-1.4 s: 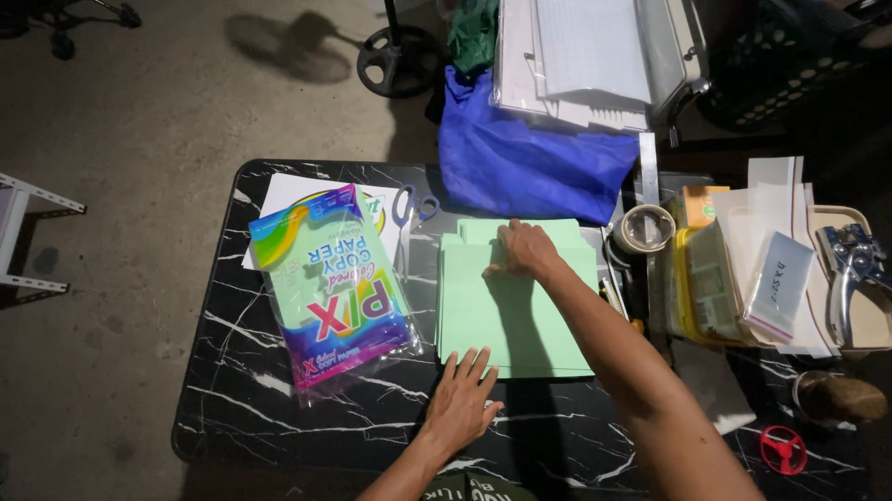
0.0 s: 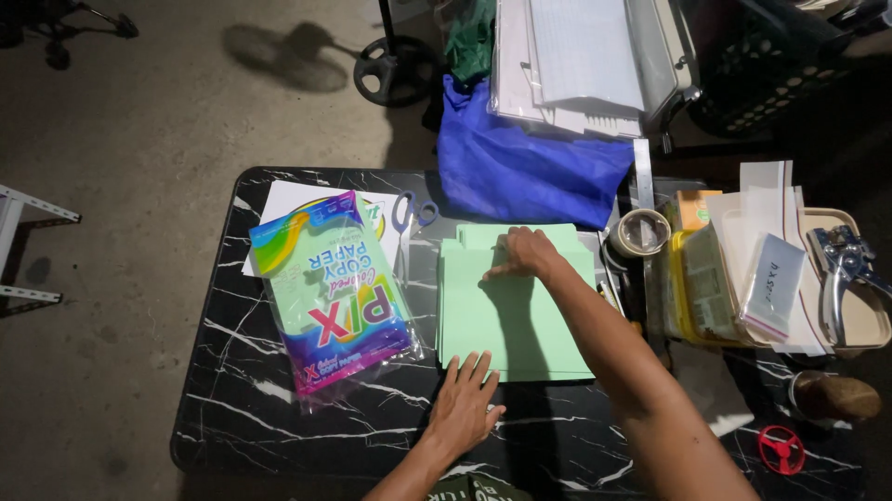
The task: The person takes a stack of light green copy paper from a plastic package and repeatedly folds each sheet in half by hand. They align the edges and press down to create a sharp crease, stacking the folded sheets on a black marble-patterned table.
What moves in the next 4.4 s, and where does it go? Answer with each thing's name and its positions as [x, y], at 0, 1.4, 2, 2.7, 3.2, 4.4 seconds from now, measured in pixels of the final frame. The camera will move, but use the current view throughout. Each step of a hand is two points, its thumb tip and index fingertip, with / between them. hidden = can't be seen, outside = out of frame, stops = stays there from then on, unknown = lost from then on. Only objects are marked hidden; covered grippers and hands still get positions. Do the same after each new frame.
stack of light green paper: [513, 309] [531, 302] [527, 305] [544, 302] [545, 312] [504, 290]
left hand: [502, 410]/[495, 371] [495, 299]/[487, 299] [492, 323]/[473, 308] [469, 311]/[471, 289] [493, 317]/[486, 298] [510, 334]/[527, 338]
right hand: [487, 281]/[504, 249] [568, 281]/[587, 280] [561, 277]/[577, 274] [604, 316]/[597, 307] [581, 304]/[582, 294] [501, 255]/[498, 238]

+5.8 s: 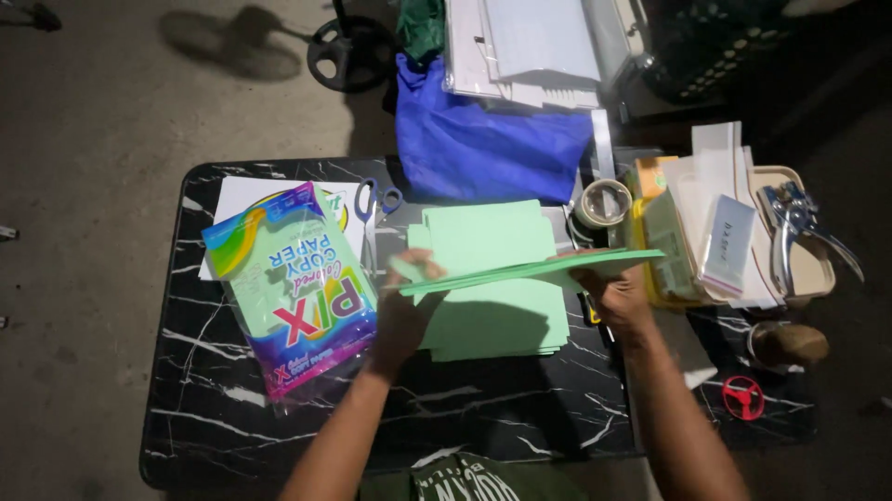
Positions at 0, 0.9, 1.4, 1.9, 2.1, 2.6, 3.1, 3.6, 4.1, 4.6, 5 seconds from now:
stack of light green paper: [519, 274] [506, 284] [499, 278] [492, 291] [492, 291] [497, 288] [507, 257] [508, 279] [505, 301] [500, 282] [490, 290]
left hand: [451, 286]/[435, 262] [448, 285]/[454, 271] [454, 290]/[441, 274] [453, 306]/[435, 295] [457, 306]/[438, 294] [452, 306]/[435, 297] [430, 285]/[439, 273] [451, 286]/[446, 270] [449, 305]/[456, 293] [492, 337]/[495, 332] [487, 339]/[498, 342]
right hand: [573, 269]/[567, 261] [548, 275]/[550, 265] [537, 282]/[546, 268] [524, 292]/[545, 279] [523, 290]/[540, 278] [524, 280]/[524, 267] [560, 279]/[554, 268] [546, 276]/[555, 258] [534, 290]/[534, 281] [516, 253]/[508, 228] [485, 262]/[479, 232]

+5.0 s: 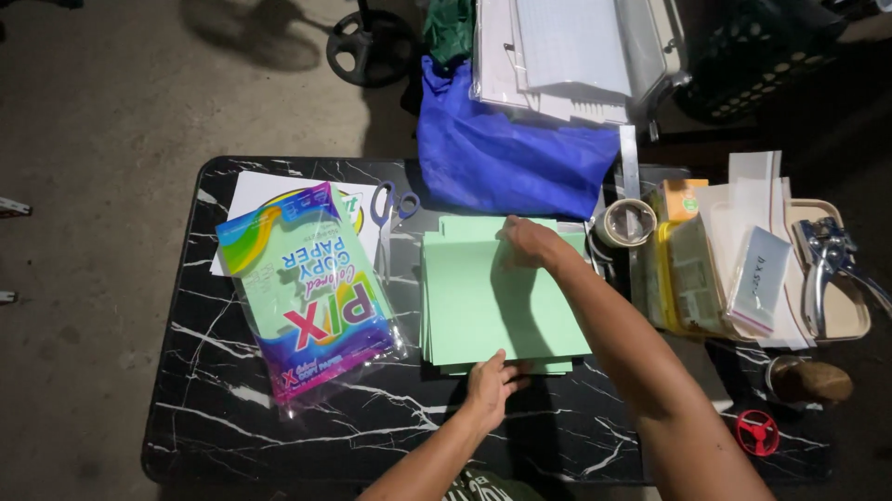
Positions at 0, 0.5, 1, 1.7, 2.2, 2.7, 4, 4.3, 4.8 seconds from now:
stack of light green paper: [507, 299] [502, 300] [501, 294] [551, 267] [541, 294] [542, 296] [538, 296] [537, 294] [522, 303]
left hand: [501, 350]/[512, 353] [500, 351]/[515, 356] [495, 347]/[506, 348] [476, 279]/[482, 269] [479, 300]/[483, 266] [473, 333]/[485, 295] [480, 300]/[479, 279] [470, 309]/[474, 286] [479, 293]/[466, 285]
right hand: [504, 270]/[499, 239] [503, 270]/[498, 240] [513, 269]/[519, 257] [601, 284]/[601, 271] [586, 296]/[603, 279] [575, 301]/[597, 290] [583, 297]/[602, 281] [583, 299]/[595, 277] [564, 297]/[570, 279]

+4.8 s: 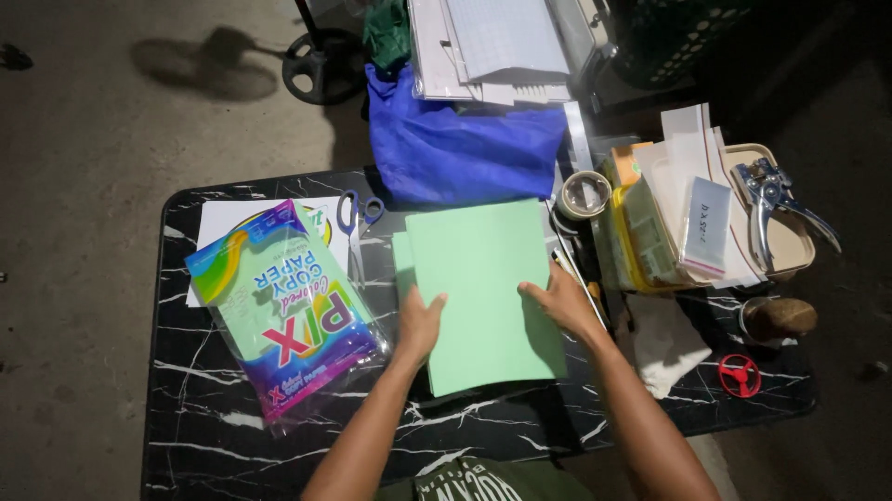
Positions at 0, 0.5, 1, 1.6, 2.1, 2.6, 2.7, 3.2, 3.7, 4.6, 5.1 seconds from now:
stack of light green paper: [485, 296] [482, 302] [481, 299] [497, 277] [495, 256] [487, 273] [485, 272] [487, 278] [489, 268] [489, 277] [497, 261]
left hand: [442, 292]/[431, 286] [442, 297]/[427, 296] [437, 300]/[425, 297] [438, 287]/[393, 230] [426, 299]/[434, 284] [435, 293]/[416, 258] [434, 295]/[409, 257] [428, 302]/[431, 275] [432, 286]/[391, 256] [423, 305]/[403, 244] [431, 291]/[424, 262]
right hand: [523, 284]/[528, 267] [512, 288]/[535, 277] [507, 280]/[508, 271] [569, 302]/[557, 299] [547, 278]/[545, 272] [550, 270]/[584, 213] [547, 268]/[545, 243] [529, 274]/[546, 260] [547, 272]/[551, 232] [557, 282]/[551, 246] [433, 338]/[411, 270]

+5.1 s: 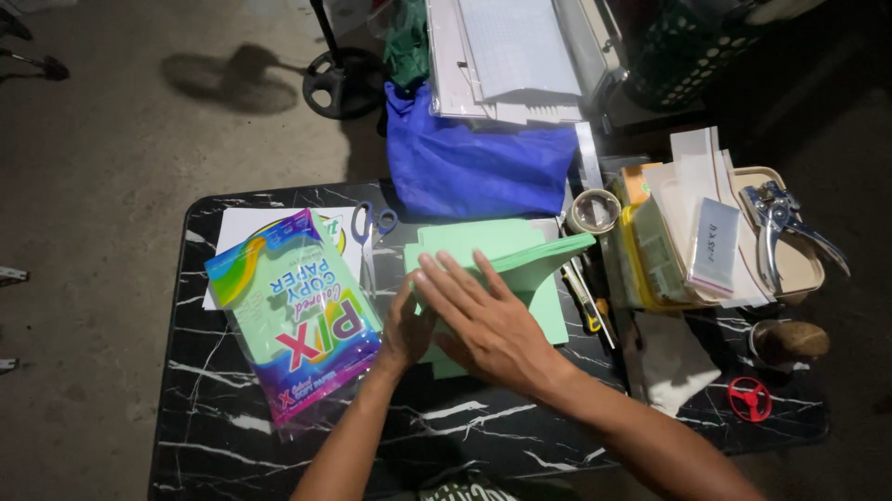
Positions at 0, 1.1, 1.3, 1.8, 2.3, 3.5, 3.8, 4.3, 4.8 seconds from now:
stack of light green paper: [505, 270] [495, 285] [489, 289] [494, 304] [479, 297] [391, 480] [413, 443] [426, 454] [429, 456]
PIX copy paper plastic package: [295, 316] [295, 316] [295, 316] [295, 316] [295, 316] [249, 340] [258, 340] [245, 352] [250, 355]
left hand: [439, 299]/[433, 269] [438, 306]/[439, 286] [438, 301]/[430, 287] [448, 309]/[440, 291] [429, 322]/[430, 309] [285, 427]/[307, 396] [295, 429]/[316, 402] [287, 442]/[307, 405] [292, 449]/[316, 412]
right hand: [440, 344]/[420, 276] [553, 278]/[553, 256] [553, 287]/[554, 264] [534, 299]/[539, 283] [616, 364]/[578, 346] outside/[455, 467] [451, 480]/[457, 459] outside/[459, 482] [479, 485]/[487, 461]

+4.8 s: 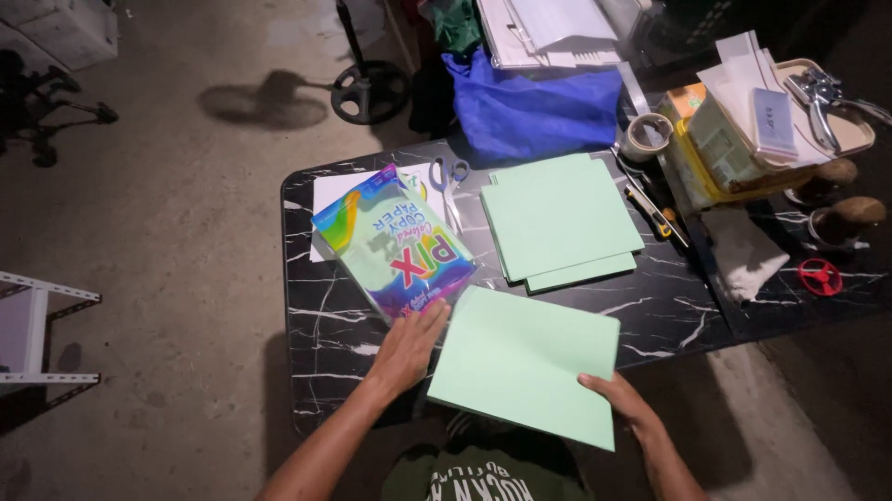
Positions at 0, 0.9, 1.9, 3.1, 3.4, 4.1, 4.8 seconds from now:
stack of light green paper: [527, 366] [512, 332] [474, 337] [400, 250] [399, 246] stops
left hand: [426, 341]/[443, 305] [426, 355]/[433, 324] [449, 350]/[431, 312] [455, 353]/[428, 307] [453, 353]/[434, 312] [575, 301]/[558, 270] [572, 299]/[552, 274]
right hand: [581, 376]/[580, 366] [545, 356]/[542, 351] [503, 370]/[500, 367] [424, 299]/[424, 290] [436, 308]/[430, 303] [550, 194]/[549, 164] [557, 192]/[547, 192]

